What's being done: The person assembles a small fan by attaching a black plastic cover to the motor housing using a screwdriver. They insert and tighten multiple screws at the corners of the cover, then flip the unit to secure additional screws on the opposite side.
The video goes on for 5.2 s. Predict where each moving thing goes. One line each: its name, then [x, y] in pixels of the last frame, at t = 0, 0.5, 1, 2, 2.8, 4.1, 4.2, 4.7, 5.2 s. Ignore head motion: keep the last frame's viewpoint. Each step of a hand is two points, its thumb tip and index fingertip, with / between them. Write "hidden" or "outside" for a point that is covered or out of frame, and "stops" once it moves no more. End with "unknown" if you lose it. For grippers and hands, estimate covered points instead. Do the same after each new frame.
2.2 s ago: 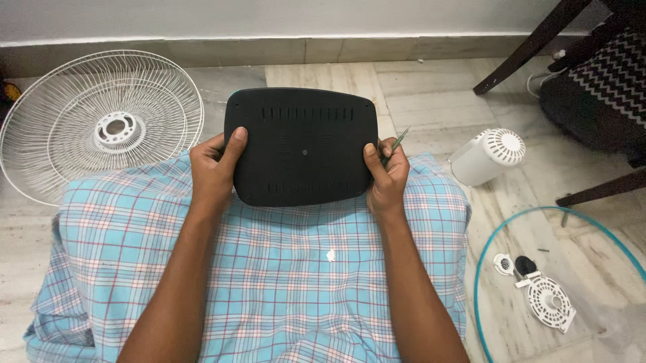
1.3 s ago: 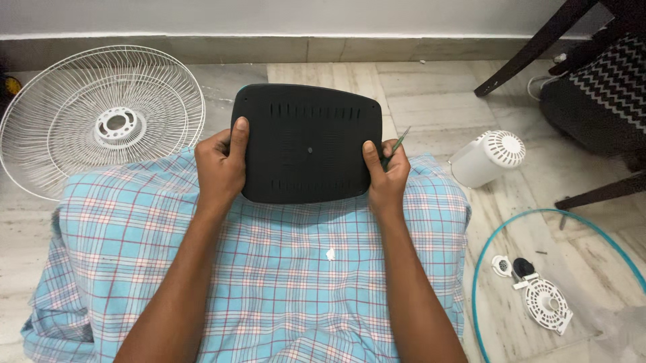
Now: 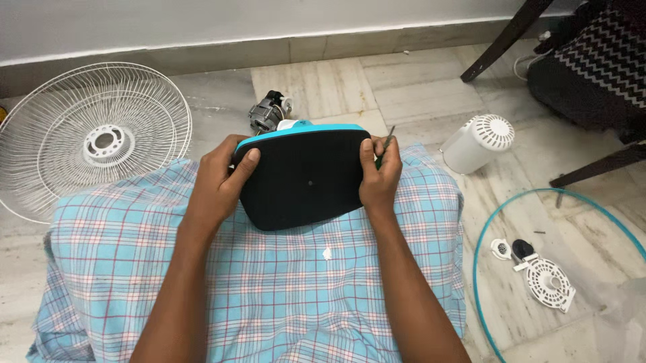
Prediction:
blue fan base with black cover: [305, 176] [293, 184] [297, 184] [298, 180] [291, 183] [268, 178] stops
green-handled screwdriver: [384, 149] [367, 152] [369, 154] [371, 154] [372, 151] [499, 256] [496, 277] [490, 288] [491, 284]
left hand: [258, 150]/[259, 150] [256, 151]/[247, 155] [257, 146]/[244, 154] [245, 151]/[237, 168] [340, 121]/[319, 146] [494, 230]/[488, 220] [494, 248]/[491, 240] [474, 248]/[474, 237] [477, 246]/[476, 233]
right hand: [367, 139]/[372, 154] [352, 147]/[355, 157] [355, 148]/[361, 161] [361, 147]/[361, 162] [363, 145]/[361, 157] [494, 256]/[497, 262] [491, 274]/[496, 277] [484, 274]/[495, 282] [488, 241]/[502, 235]

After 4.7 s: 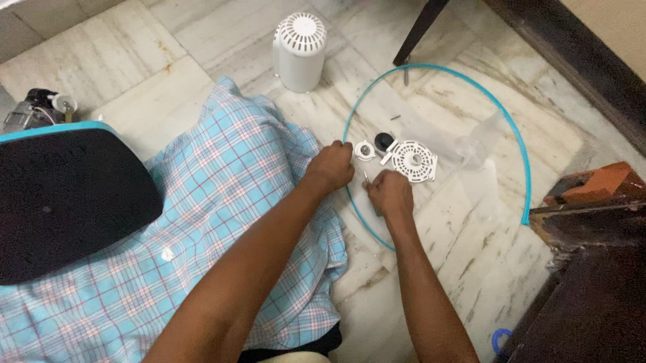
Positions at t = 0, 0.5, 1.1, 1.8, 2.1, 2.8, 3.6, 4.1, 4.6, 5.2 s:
white plastic ring nut: [364, 151] [362, 146] [370, 139] [387, 167] [381, 170] hidden hidden hidden hidden hidden
left hand: [347, 165]/[346, 154] [348, 163]/[345, 150] [349, 162]/[348, 150] [349, 187]/[357, 183] [347, 193]/[366, 179] [354, 178]/[355, 164] [347, 165]/[350, 156] [346, 163]/[347, 154] stops
right hand: [365, 185]/[377, 188] [358, 152]/[370, 141] [361, 146]/[378, 131] [379, 175]/[395, 161] [377, 165]/[392, 154] [364, 147]/[366, 143] [362, 147]/[365, 147] [370, 146]/[368, 146] [361, 143]/[362, 140] [353, 145]/[355, 138]

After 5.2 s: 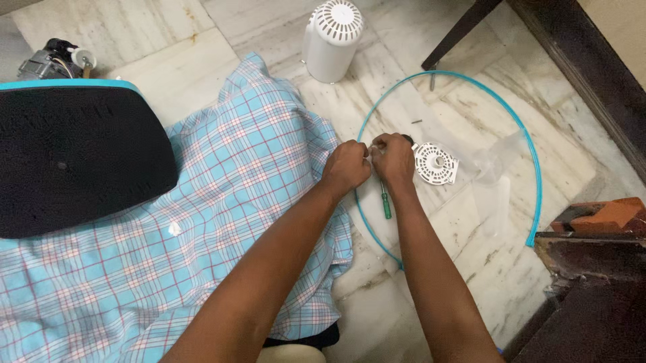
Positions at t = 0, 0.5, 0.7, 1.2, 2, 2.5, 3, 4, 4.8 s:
blue fan base with black cover: [73, 158] [73, 158] [73, 158] [73, 158] [73, 158] [75, 161] [77, 161] [68, 172] [68, 172]
small metal screw: hidden hidden hidden [366, 124] [173, 98] [178, 107] [174, 103] hidden [137, 111]
left hand: [363, 163]/[365, 156] [363, 163]/[364, 156] [363, 154]/[367, 148] [358, 119]/[361, 122] [113, 96]/[112, 96] [126, 106]/[104, 116] [128, 103]/[106, 116] [189, 116]/[183, 100] [379, 192]/[379, 184]
right hand: [373, 150]/[376, 143] [385, 149]/[380, 146] [380, 148]/[382, 145] [370, 125]/[367, 123] [141, 115]/[147, 108] [146, 122]/[151, 117] [140, 123]/[146, 120] [200, 131]/[202, 123] [387, 203]/[397, 201]

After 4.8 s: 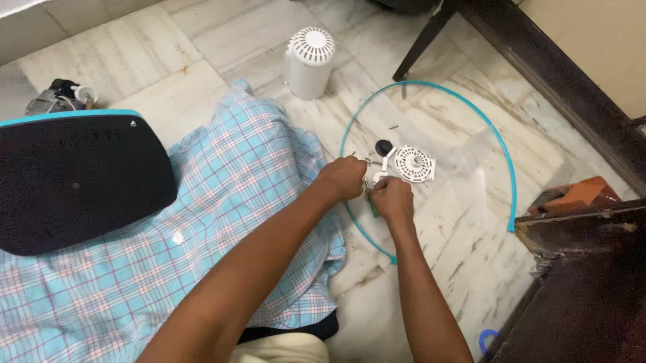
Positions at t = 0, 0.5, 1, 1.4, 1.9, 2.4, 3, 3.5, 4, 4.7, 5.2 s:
blue fan base with black cover: [79, 182] [79, 182] [79, 182] [79, 182] [68, 177] [77, 175] [79, 174] [80, 174] [71, 175] [77, 171] [88, 170]
green-handled screwdriver: [371, 202] [367, 193] [296, 149] [135, 152] [140, 163] [138, 160] [134, 156] [124, 147] [116, 149] [122, 167] [107, 155]
small metal screw: [133, 124] [133, 124] [133, 124] [146, 123] [161, 121] [161, 121] [161, 119] [164, 119] [160, 119] [155, 118] [160, 119]
left hand: [358, 183]/[359, 176] [357, 176]/[356, 169] [283, 111]/[285, 112] [118, 111]/[123, 111] [110, 144]/[95, 117] [116, 143]/[105, 121] [118, 143]/[107, 121] [136, 141]/[115, 116] [128, 137]/[123, 137] [142, 157]/[83, 115] [146, 153]/[93, 120]
right hand: [369, 194]/[378, 192] [368, 197]/[374, 195] [296, 145]/[301, 144] [132, 162]/[143, 152] [139, 162]/[150, 156] [136, 159]/[148, 152] [137, 157]/[154, 153] [131, 143]/[165, 160] [118, 146]/[144, 128] [130, 167]/[133, 160] [112, 161]/[126, 138]

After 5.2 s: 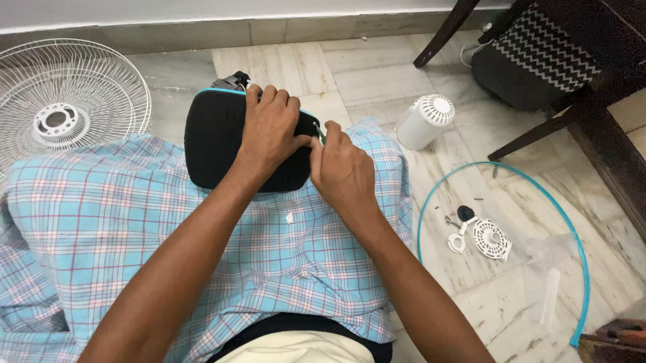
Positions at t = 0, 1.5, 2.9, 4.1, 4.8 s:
right hand: [314, 141]/[329, 128] [315, 144]/[338, 143] [323, 143]/[337, 146] [319, 140]/[336, 157] [324, 137]/[338, 148]

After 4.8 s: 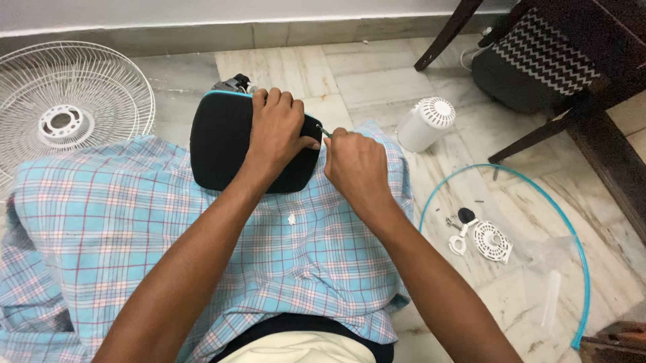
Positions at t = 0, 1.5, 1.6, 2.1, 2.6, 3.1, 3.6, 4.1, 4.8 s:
right hand: [327, 138]/[341, 149] [337, 155]/[342, 154] [335, 152]/[341, 155] [333, 140]/[348, 159] [331, 143]/[347, 152] [333, 149]/[342, 146] [334, 132]/[336, 151] [339, 152]/[340, 147] [326, 146]/[335, 144]

